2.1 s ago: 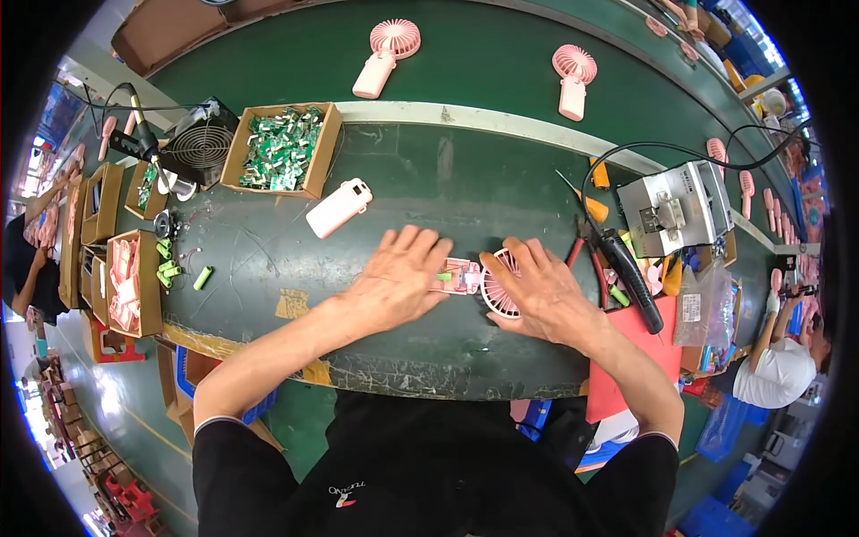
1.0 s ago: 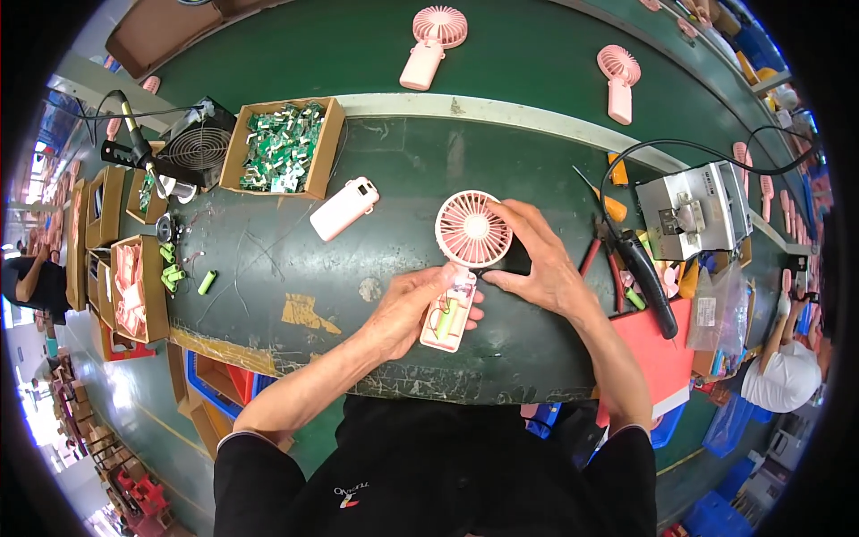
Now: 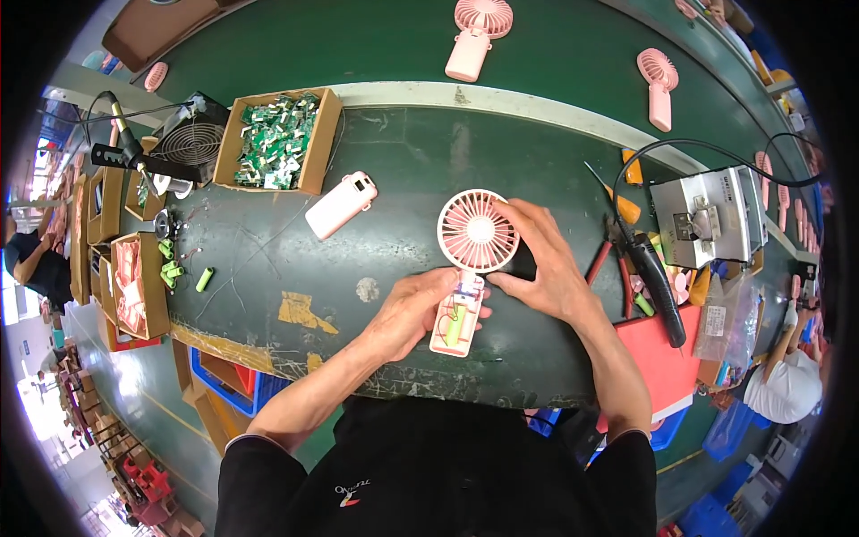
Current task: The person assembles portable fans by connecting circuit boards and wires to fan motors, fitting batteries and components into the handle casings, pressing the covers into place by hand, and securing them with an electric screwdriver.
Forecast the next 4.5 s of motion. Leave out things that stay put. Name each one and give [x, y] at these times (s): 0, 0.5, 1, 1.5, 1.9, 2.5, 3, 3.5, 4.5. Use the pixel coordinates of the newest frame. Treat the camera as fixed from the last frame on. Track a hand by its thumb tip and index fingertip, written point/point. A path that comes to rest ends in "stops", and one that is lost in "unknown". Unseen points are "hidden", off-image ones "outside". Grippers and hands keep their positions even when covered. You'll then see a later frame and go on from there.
pink round fan head: [479, 231] [513, 252] [522, 241] [517, 239] [517, 239] [517, 239] [520, 244] [413, 250] [413, 250]
pink handle casing with green battery: [456, 318] [473, 339] [474, 336] [437, 322] [460, 335] [490, 336] stops
small green circuit board: [467, 291] [473, 310] [478, 296] [459, 283] [467, 293] [468, 287] [453, 302] [451, 288] [447, 289]
red-handled cutting pliers: [612, 260] [612, 260] [612, 260] [612, 260] [612, 260] [612, 260] [612, 260] [607, 251] [478, 323]
left hand: [450, 267]/[478, 277] [473, 304]/[488, 299] [464, 268]/[489, 295] [428, 249]/[474, 292] [451, 264]/[485, 279] [460, 319]/[451, 306] [444, 312]/[458, 299] [454, 297]/[451, 278] [441, 295]/[443, 286]
right hand: [500, 274]/[502, 204] [504, 256]/[512, 197] [519, 241]/[514, 198] [487, 292]/[481, 267] [479, 301]/[477, 287] [487, 299]/[481, 290] [523, 277]/[528, 261] [594, 264]/[613, 241] [480, 341]/[492, 341]

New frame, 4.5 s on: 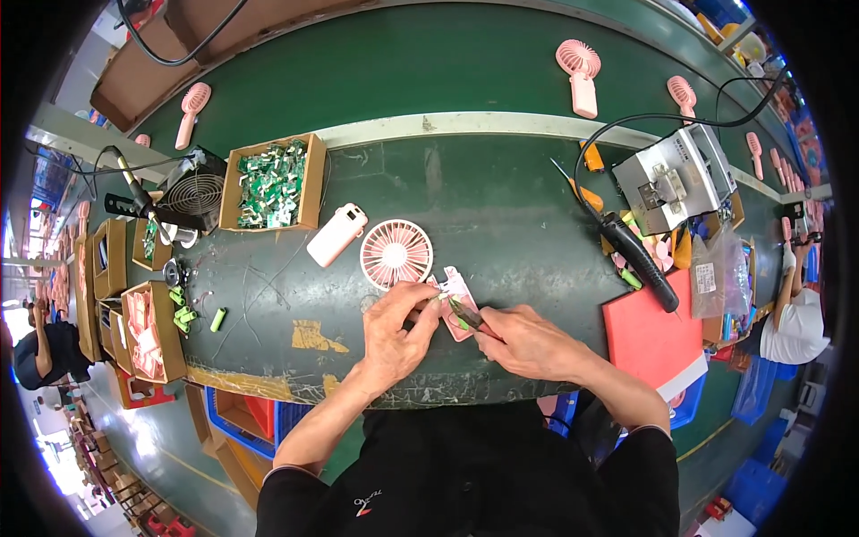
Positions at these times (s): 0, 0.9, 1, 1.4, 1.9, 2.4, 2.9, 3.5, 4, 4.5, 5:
pink round fan head: [396, 255] [396, 255] [396, 255] [396, 255] [396, 255] [396, 255] [400, 271] [323, 379] [278, 357] [220, 304] [204, 289]
pink handle casing with green battery: [459, 305] [459, 305] [459, 305] [459, 305] [487, 289] [569, 240] stops
small green circuit board: [440, 295] hidden hidden hidden hidden [452, 300] [455, 305] [339, 284] [300, 282] [224, 245] [206, 237]
red-handled cutting pliers: [472, 320] [469, 322] [468, 321] [476, 320] [491, 318] [589, 255] [580, 278] stops
left hand: [436, 302]/[437, 293] [442, 317]/[447, 302] [442, 317]/[448, 302] [453, 310]/[455, 297] [470, 302]/[473, 290] [444, 309]/[446, 297] [448, 321]/[417, 270] [333, 308]/[345, 297] [285, 300]/[293, 296] [216, 262]/[223, 260] [197, 252]/[204, 250]
right hand: [478, 337]/[490, 336] [478, 336]/[466, 322] [478, 336]/[468, 324] [477, 340]/[484, 329] [485, 329]/[492, 333] [580, 262]/[591, 250] [463, 310]/[457, 302] [341, 274]/[344, 276] [303, 280]/[315, 272] [229, 242]/[230, 236] [210, 231]/[211, 226]

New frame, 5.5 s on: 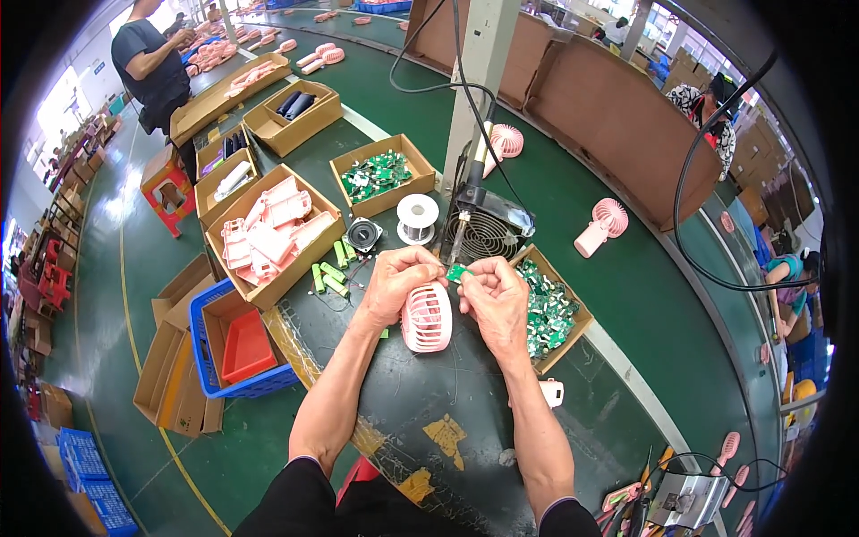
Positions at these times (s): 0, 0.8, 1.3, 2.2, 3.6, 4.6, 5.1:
pink round fan head: [425, 318] [431, 319] [441, 318] [441, 314] [347, 372] [440, 480] [432, 484]
small green circuit board: hidden hidden hidden hidden [544, 314] [471, 436] [462, 437]
left hand: [432, 268]/[438, 273] [430, 269]/[437, 273] [432, 269]/[438, 271] [433, 263]/[440, 265] [348, 323]/[353, 329] [446, 425]/[457, 427] [436, 432]/[445, 434]
right hand: [464, 277]/[469, 273] [464, 277]/[467, 273] [465, 275]/[468, 272] [467, 272]/[473, 270] [549, 316]/[551, 314] [478, 435]/[476, 419] [474, 433]/[466, 436]

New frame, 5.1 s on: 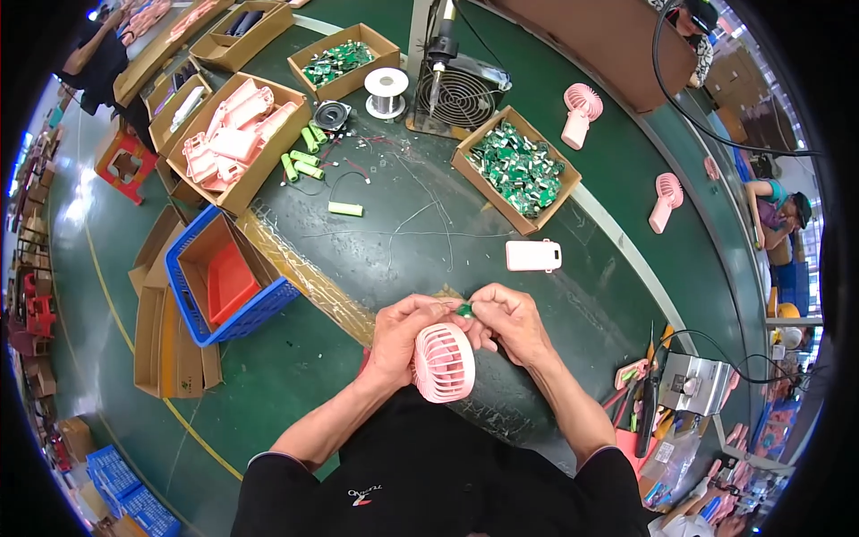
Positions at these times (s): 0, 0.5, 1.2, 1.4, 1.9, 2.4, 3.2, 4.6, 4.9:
pink round fan head: [444, 362] [448, 368] [438, 377] [434, 378] [408, 373] [396, 377] [437, 337] [446, 319] [450, 317]
small green circuit board: [464, 310] [468, 305] [460, 321] [461, 319] hidden hidden [475, 257] [466, 249] [470, 249]
left hand: [437, 307]/[447, 309] [442, 314]/[452, 316] [436, 324]/[446, 325] [437, 325]/[447, 328] [402, 319]/[410, 325] [385, 330]/[394, 330] [439, 274]/[447, 280] [453, 263]/[459, 266] [454, 261]/[462, 263]
right hand: [477, 304]/[469, 309] [475, 303]/[474, 297] [470, 317]/[467, 304] [469, 317]/[466, 303] [441, 228]/[441, 218] [436, 219]/[435, 219] [486, 241]/[483, 239] [473, 236]/[477, 233] [474, 236]/[478, 231]

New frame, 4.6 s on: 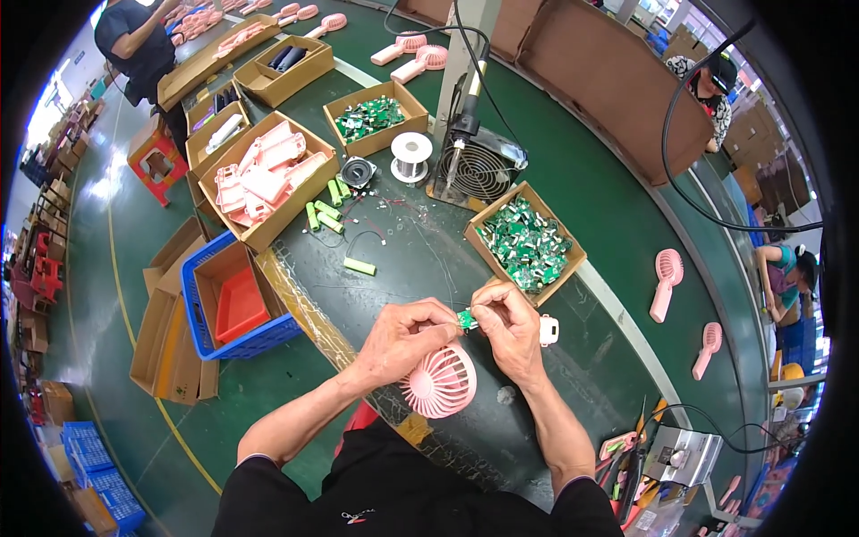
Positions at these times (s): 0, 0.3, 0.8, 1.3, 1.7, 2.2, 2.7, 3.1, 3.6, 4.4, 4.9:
pink round fan head: [439, 381] [443, 380] [442, 375] [434, 380] [432, 374] [445, 334] [450, 295] [450, 289] [451, 285] [449, 276] [444, 267]
small green circuit board: [466, 320] [470, 320] [460, 316] [456, 319] [471, 307] [468, 273] [465, 239] [465, 234] [461, 229] [455, 221] [454, 214]
thin solder wire strand: [450, 293] [452, 289] [450, 285] [449, 286] hidden hidden hidden hidden hidden [537, 164] [535, 157]
left hand: [451, 332]/[457, 334] [453, 330]/[460, 331] [450, 320]/[459, 324] [446, 327]/[456, 328] [435, 319]/[446, 322] [434, 278]/[442, 281] [433, 241]/[440, 246] [434, 234]/[440, 239] [434, 230]/[440, 235] [431, 221]/[438, 226] [431, 213]/[435, 218]
right hand: [474, 309]/[478, 306] [475, 308]/[479, 304] [466, 316]/[473, 307] [464, 317]/[466, 312] [488, 296]/[489, 294] [484, 262]/[486, 263] [480, 233]/[483, 233] [479, 229]/[486, 228] unknown

